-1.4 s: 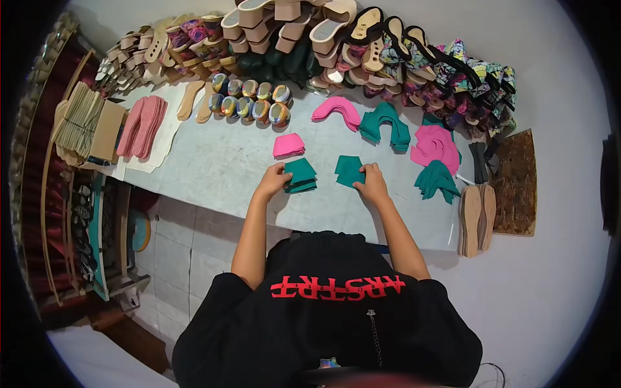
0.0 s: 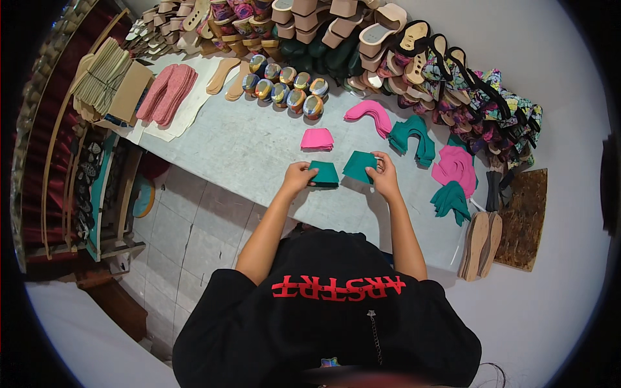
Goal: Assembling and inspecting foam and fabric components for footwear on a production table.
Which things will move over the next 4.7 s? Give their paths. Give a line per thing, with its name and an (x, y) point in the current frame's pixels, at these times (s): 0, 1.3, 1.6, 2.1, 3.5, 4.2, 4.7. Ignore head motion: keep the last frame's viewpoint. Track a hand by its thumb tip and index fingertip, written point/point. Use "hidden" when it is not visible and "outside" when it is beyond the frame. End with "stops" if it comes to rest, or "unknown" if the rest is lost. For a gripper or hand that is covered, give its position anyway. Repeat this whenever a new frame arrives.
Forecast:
small bunch of teal trapezoid fabric pieces: (360, 167) (335, 167) (331, 168) (336, 162) (358, 152) (397, 162) (386, 166)
left hand: (317, 169)/(315, 170) (325, 155)/(329, 163) (326, 153)/(331, 161) (329, 149)/(331, 153) (313, 149)/(310, 144) (308, 152)/(305, 151) (315, 167)/(314, 164)
right hand: (366, 170)/(371, 154) (346, 169)/(348, 158) (341, 170)/(347, 165) (329, 173)/(344, 155) (376, 154)/(373, 154) (408, 167)/(405, 168) (401, 170)/(399, 171)

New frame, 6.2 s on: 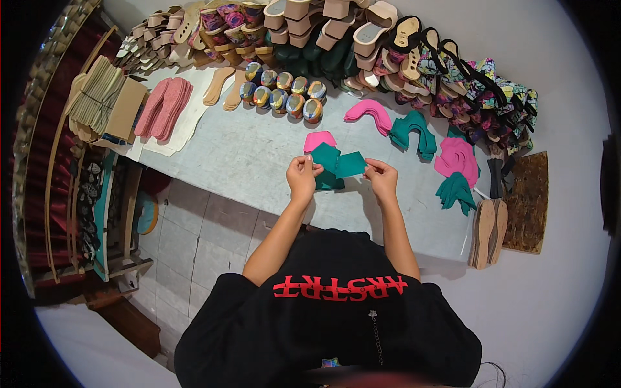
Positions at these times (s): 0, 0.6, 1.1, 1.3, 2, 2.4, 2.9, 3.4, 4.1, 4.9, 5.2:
stack of teal trapezoid fabric pieces: (329, 181) (329, 181) (329, 181) (329, 181) (329, 181) (329, 181) (329, 181) (326, 179) (328, 179) (357, 146) (354, 144)
small bunch of teal trapezoid fabric pieces: (350, 164) (386, 161) (354, 150) (336, 152) (341, 151) (341, 149) (331, 156) (326, 176) hidden hidden hidden
left hand: (310, 157)/(312, 160) (265, 151)/(264, 154) (325, 156)/(320, 160) (331, 160)/(329, 160) (325, 156)/(337, 149) (321, 154)/(338, 154) (317, 155)/(330, 157) (320, 193)/(311, 168) (325, 193)/(325, 171) (317, 163)/(320, 132) (316, 150)/(320, 136)
right hand: (367, 169)/(365, 161) (399, 166)/(398, 162) (355, 161)/(359, 157) (336, 172)/(336, 167) (335, 173)/(334, 166) (332, 166)/(333, 161) (342, 158)/(345, 151) (333, 180)/(339, 166) (334, 193)/(333, 171) (361, 149)/(365, 153) (359, 148)/(362, 149)

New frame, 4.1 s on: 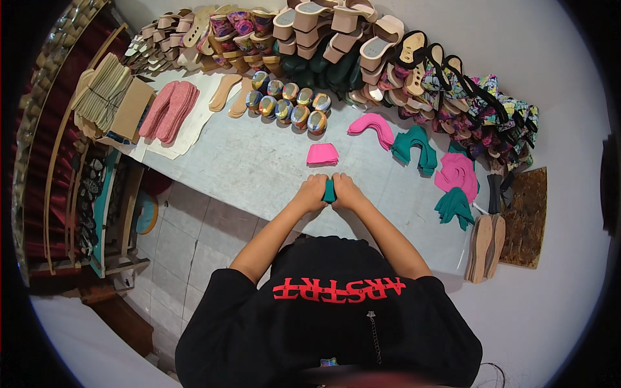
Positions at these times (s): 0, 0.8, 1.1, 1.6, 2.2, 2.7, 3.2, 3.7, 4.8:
stack of teal trapezoid fabric pieces: (329, 190) (359, 159) (356, 157) (354, 160) (359, 164) stops
stack of pink trapezoid fabric pieces: (322, 154) (330, 154) (328, 155) (326, 157) (333, 160) (322, 153) stops
bunch of curved teal fabric pieces: (454, 207) (454, 207) (454, 207) (454, 207) (454, 207) (455, 203) (452, 203) (460, 209) (401, 199)
left hand: (325, 204)/(326, 182) (319, 174)/(323, 143) (318, 161)/(323, 148) (315, 169)/(327, 148) (320, 171)/(340, 144) (391, 193)/(407, 177) (434, 212)/(433, 195) (442, 208)/(437, 195) (393, 207)/(387, 205)
right hand: (334, 204)/(334, 182) (362, 161)/(366, 165) (361, 161)/(363, 162) (358, 164)/(366, 160) (367, 169)/(379, 161) (444, 209)/(462, 212) (455, 223)/(463, 216) (468, 234)/(467, 233) (403, 203)/(407, 200)

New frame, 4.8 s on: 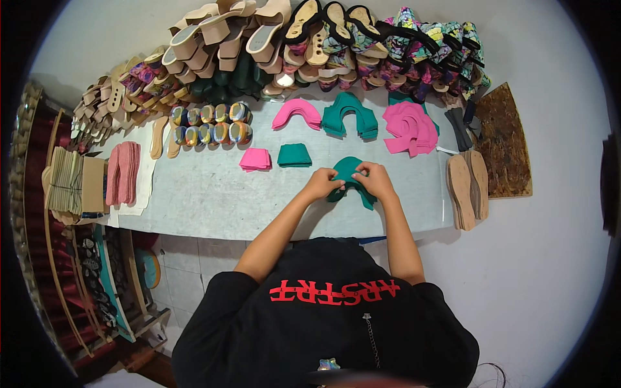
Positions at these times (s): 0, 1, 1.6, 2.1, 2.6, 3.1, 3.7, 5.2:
left hand: (345, 185)/(340, 184) (354, 183)/(353, 175) (350, 183)/(343, 178) (354, 183)/(352, 171) (348, 192)/(347, 184) (344, 186)/(344, 178) (347, 184)/(349, 172) (347, 190)/(347, 182)
right hand: (355, 177)/(359, 172) (365, 184)/(368, 178) (361, 178)/(366, 169) (364, 186)/(369, 180) (355, 195)/(357, 188) (360, 188)/(366, 175) (361, 190)/(364, 180) (361, 192)/(365, 181)

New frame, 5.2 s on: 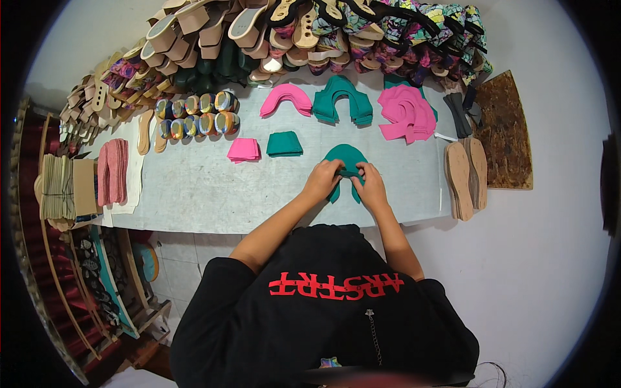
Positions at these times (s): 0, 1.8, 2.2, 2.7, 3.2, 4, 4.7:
left hand: (341, 178)/(341, 170) (344, 186)/(342, 178) (343, 185)/(342, 178) (342, 188)/(343, 180) (341, 191)/(341, 182) (343, 180)/(344, 172) (344, 189)/(344, 183)

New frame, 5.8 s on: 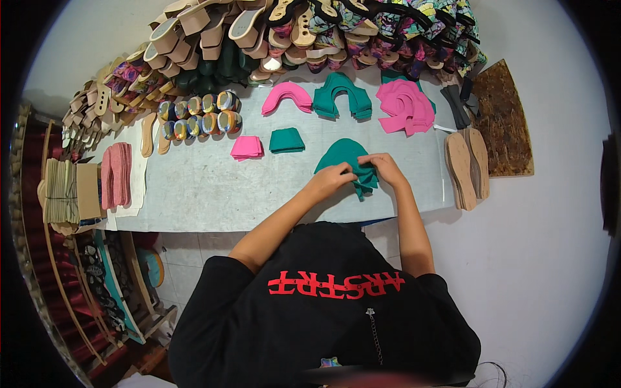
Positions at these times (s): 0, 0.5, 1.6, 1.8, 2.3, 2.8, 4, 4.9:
left hand: (347, 184)/(355, 177) (346, 190)/(344, 184) (348, 195)/(350, 187) (349, 194)/(350, 185) (345, 184)/(344, 175) (345, 180)/(343, 171) (345, 174)/(344, 165) (349, 180)/(349, 168)
right hand: (366, 166)/(362, 161) (356, 169)/(360, 160) (361, 177)/(363, 172) (361, 177)/(365, 167) (357, 175)/(359, 169) (361, 162)/(358, 150) stops

